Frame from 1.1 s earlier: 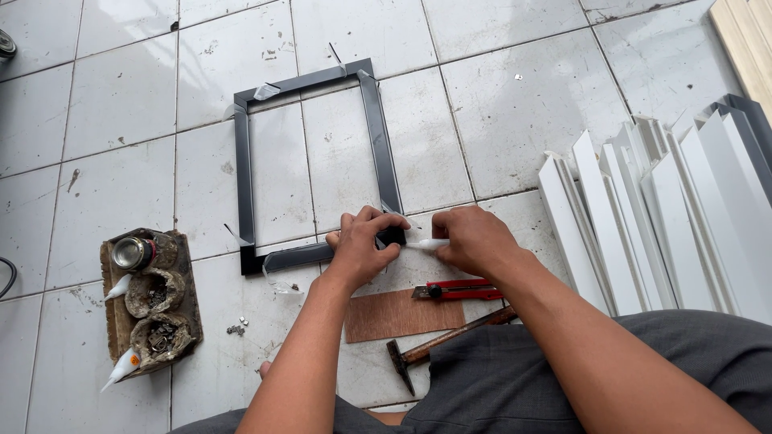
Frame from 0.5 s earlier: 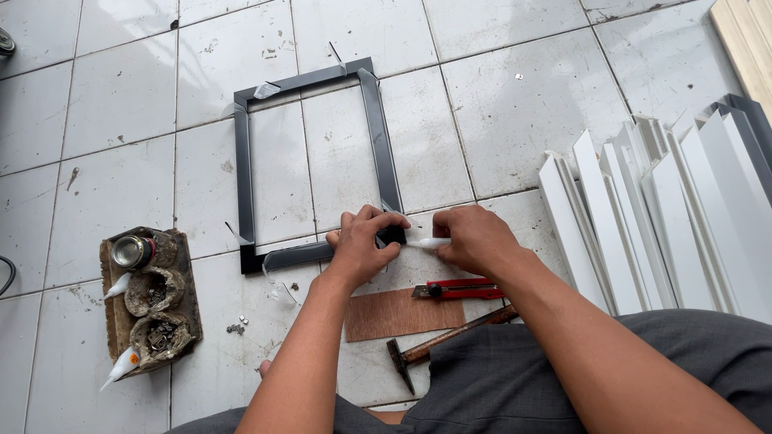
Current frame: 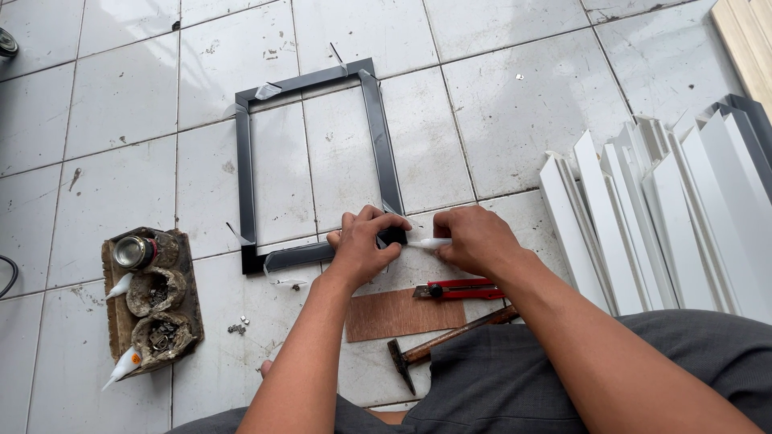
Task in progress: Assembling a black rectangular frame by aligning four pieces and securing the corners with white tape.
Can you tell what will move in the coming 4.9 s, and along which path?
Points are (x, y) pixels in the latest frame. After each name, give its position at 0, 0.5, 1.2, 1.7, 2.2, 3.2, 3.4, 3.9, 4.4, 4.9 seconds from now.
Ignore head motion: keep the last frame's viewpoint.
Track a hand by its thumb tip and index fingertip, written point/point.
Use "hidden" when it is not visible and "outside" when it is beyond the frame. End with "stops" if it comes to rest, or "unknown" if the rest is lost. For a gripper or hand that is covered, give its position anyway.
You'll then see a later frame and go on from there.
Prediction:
small white glue bottle: (433, 244) (433, 245) (500, 184) (495, 184) (488, 186) stops
left hand: (398, 249)/(408, 231) (398, 249)/(408, 231) (397, 250)/(409, 234) (396, 250)/(408, 233) (393, 251)/(407, 231) (389, 250)/(407, 230) (390, 251)/(407, 229) (398, 246)/(410, 230) (400, 249)/(412, 244) (357, 188)/(364, 236)
right hand: (443, 250)/(436, 233) (442, 251)/(436, 234) (495, 193)/(504, 175) (488, 200)/(498, 168) (418, 260)/(425, 245) (418, 239)/(424, 231) (434, 205)/(442, 219) (478, 149)/(457, 187) (476, 153)/(453, 186) (443, 197)/(440, 199)

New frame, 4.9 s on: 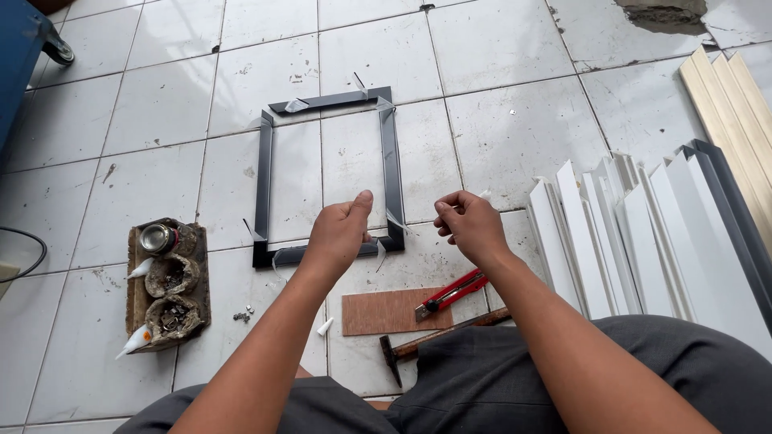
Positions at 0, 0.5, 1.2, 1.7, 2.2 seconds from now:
black rectangular frame: (327, 176) (320, 177) (313, 167) (306, 170) (324, 184)
left hand: (365, 192)/(367, 234) (323, 228)/(312, 241) (331, 218)/(321, 226) (299, 219)/(292, 232) (271, 221)/(261, 227)
right hand: (439, 207)/(436, 210) (420, 201)/(414, 208) (399, 208)/(396, 208) (361, 194)/(370, 195) (327, 250)/(346, 255)

